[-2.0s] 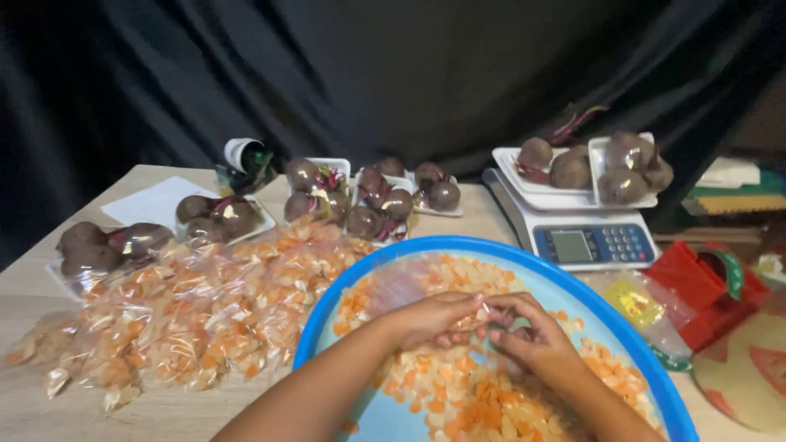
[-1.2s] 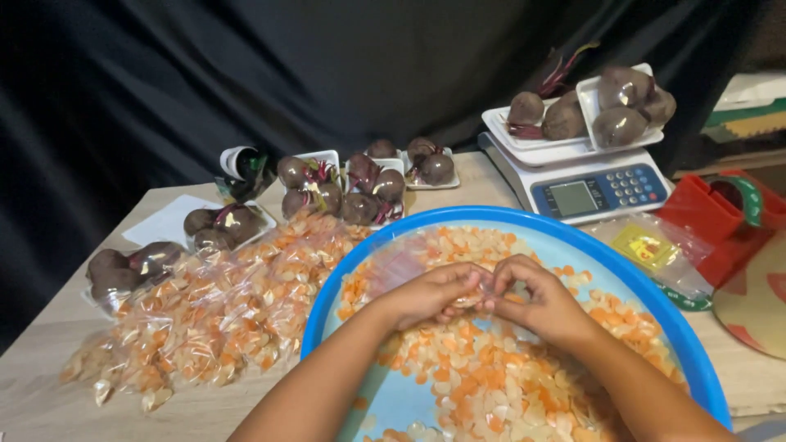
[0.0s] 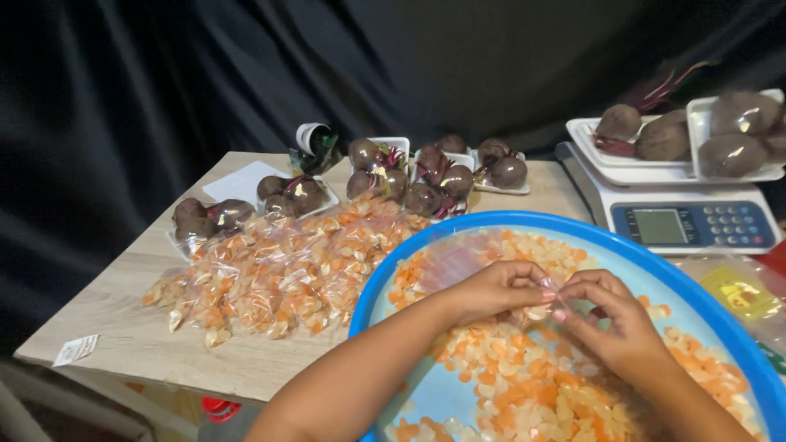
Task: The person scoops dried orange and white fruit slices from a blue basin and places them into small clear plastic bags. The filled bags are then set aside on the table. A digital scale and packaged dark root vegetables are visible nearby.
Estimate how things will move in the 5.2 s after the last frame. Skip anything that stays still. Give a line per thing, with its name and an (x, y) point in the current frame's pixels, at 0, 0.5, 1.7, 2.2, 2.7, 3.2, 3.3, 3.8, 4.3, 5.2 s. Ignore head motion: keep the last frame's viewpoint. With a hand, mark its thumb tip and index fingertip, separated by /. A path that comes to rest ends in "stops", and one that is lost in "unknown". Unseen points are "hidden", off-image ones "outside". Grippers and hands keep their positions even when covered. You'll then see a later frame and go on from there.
small clear plastic bag of slices: (538, 307) (485, 269) (493, 250) (397, 197) (309, 227) hidden hidden hidden hidden hidden
small clear plastic zip bag: hidden hidden hidden hidden hidden hidden (469, 261) (460, 218) (469, 251) (539, 287)
left hand: (553, 296)/(551, 294) (466, 200)/(467, 202) (492, 244)/(506, 230) (382, 185)/(387, 183) (330, 229)/(328, 209) (470, 277)/(454, 250) (462, 266)/(467, 241) (456, 209)/(461, 204) (450, 231)/(452, 228) (536, 277)/(547, 278)
right hand: (558, 315)/(556, 305) (577, 301)/(574, 280) (584, 299)/(581, 280) (588, 301)/(583, 287) (587, 302)/(581, 286) (611, 305)/(608, 288) (609, 304)/(607, 288) (608, 292)/(601, 285) (574, 283)/(566, 279) (542, 292)/(557, 241)

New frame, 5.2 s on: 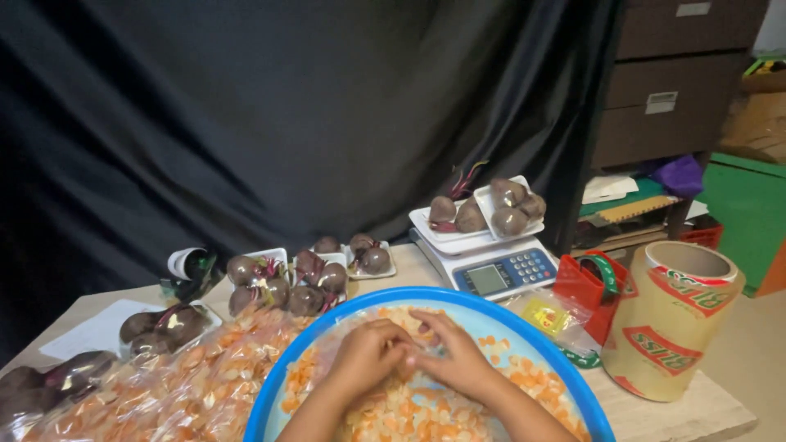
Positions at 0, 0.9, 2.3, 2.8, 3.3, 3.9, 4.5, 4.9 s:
small clear plastic zip bag: (407, 356) (406, 369) (416, 347) (418, 352) (425, 356) (426, 347) stops
left hand: (401, 349)/(411, 346) (414, 346)/(417, 339) (414, 346)/(413, 342) (416, 353)/(414, 348) (421, 362)/(419, 357) (440, 371)/(435, 327) (434, 371)/(431, 325) (435, 368)/(431, 324)
right hand: (410, 360)/(411, 312) (417, 354)/(414, 351) (423, 349)/(425, 345) (422, 351)/(421, 347) (427, 354)/(429, 341) (429, 351)/(432, 353) stops

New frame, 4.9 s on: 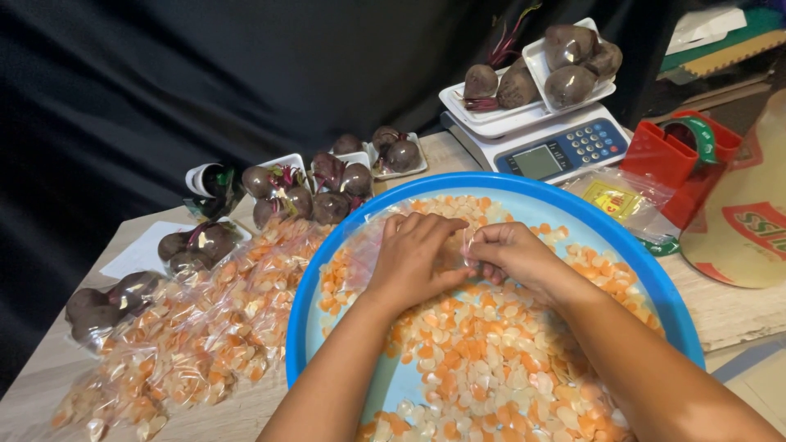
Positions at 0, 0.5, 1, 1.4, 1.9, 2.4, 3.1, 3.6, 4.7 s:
small clear plastic zip bag: (462, 249) (442, 238) (413, 237) (411, 249) (495, 269) (496, 274) (516, 272) (517, 277) (512, 269)
handful of orange and white slices: hidden hidden (447, 343) (471, 275) (550, 260) (553, 253) (546, 242) (544, 247) hidden
left hand: (471, 274)/(465, 227) (448, 260)/(443, 219) (426, 252)/(415, 224) (424, 261)/(416, 229) (505, 288)/(496, 251) (512, 298)/(498, 261) (527, 294)/(510, 268) (533, 297)/(516, 269) (527, 290)/(513, 265)
right hand: (464, 251)/(466, 260) (469, 244)/(464, 250) (469, 347)/(443, 352) (471, 264)/(459, 260) (537, 222)/(539, 236) (542, 220)/(539, 233) (551, 195)/(543, 215) (550, 196)/(544, 217) (560, 195)/(532, 215)

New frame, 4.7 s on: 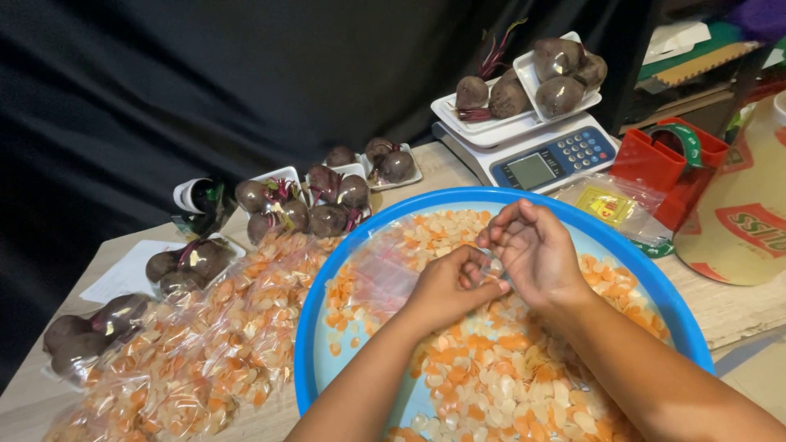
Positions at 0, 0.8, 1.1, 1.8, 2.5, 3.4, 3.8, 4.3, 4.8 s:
small clear plastic zip bag: (486, 273) (452, 263) (462, 264) (471, 263) (471, 260) (469, 260) (468, 259) (468, 258) (405, 221)
pinch of orange slices: hidden (476, 298) (494, 229) (484, 239) (482, 249) hidden hidden hidden hidden
left hand: (501, 293)/(487, 269) (459, 248)/(457, 232) (485, 267)/(476, 244) (490, 272)/(483, 253) (489, 267)/(481, 248) (486, 265)/(480, 246) (485, 265)/(479, 247) (482, 263)/(477, 247) (412, 214)/(410, 201)
right hand: (528, 201)/(503, 221) (484, 307)/(474, 302) (490, 240)/(488, 221) (477, 244)/(470, 230) (482, 232)/(478, 220) (481, 234)/(473, 231) (476, 245)/(469, 243) (486, 242)/(473, 241) (493, 228)/(487, 217)

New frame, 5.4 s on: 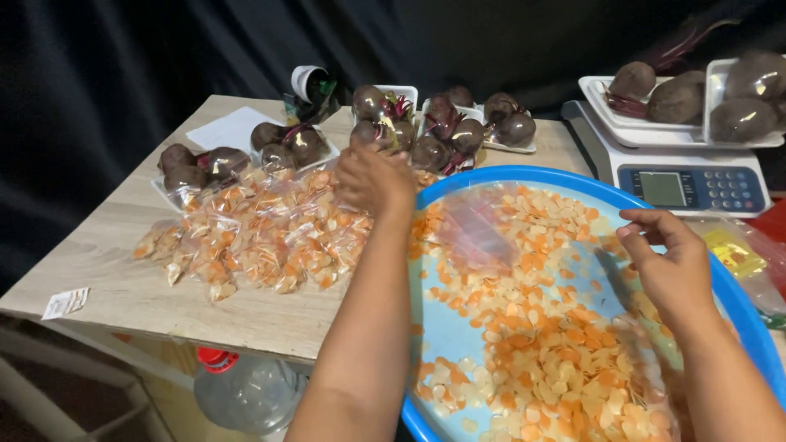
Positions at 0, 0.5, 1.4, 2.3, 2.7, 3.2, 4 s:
small clear plastic zip bag: hidden hidden (591, 232) (588, 259) (594, 253) (595, 255) (591, 250)
left hand: (401, 157)/(352, 140) (493, 216)/(476, 194) (576, 224)/(566, 192) (601, 251)/(590, 243) (603, 254)/(596, 224) (603, 259)/(596, 252) (590, 258)/(587, 251)
right hand: (624, 228)/(621, 217) (615, 232)/(613, 220) (622, 241)/(622, 230) (603, 249)/(594, 247) (600, 258)/(599, 252) (601, 260)/(610, 258) (594, 261)/(609, 265)

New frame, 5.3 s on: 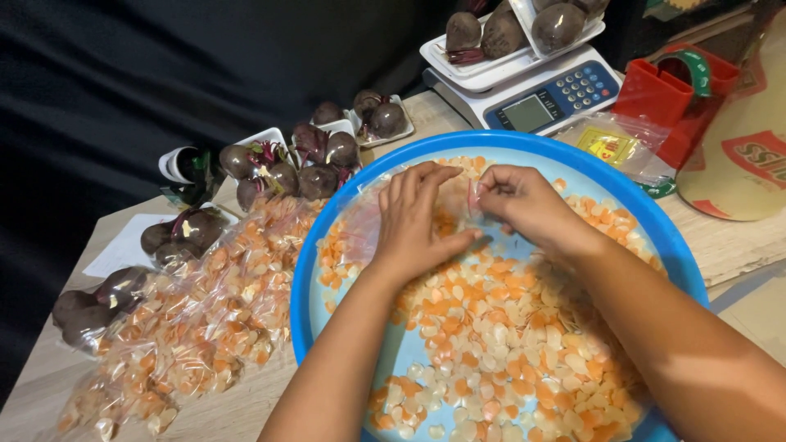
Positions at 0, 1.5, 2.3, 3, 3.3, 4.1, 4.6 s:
small clear plastic zip bag: (463, 200) (421, 195) (480, 228) (486, 227) (489, 229) (490, 229) (480, 227)
handful of orange and white slices: hidden (459, 285) (521, 196) (516, 200) (512, 205) hidden hidden
left hand: (473, 240)/(459, 172) (450, 205)/(428, 169) (499, 251)/(483, 215) (505, 250)/(484, 222) (507, 252)/(485, 226) (508, 255)/(488, 224) (502, 247)/(480, 218)
right hand: (471, 199)/(477, 201) (460, 298)/(449, 290) (515, 154)/(513, 171) (514, 149)/(515, 168) (514, 149)/(514, 167) (516, 150)/(513, 167) (488, 170)/(484, 179)

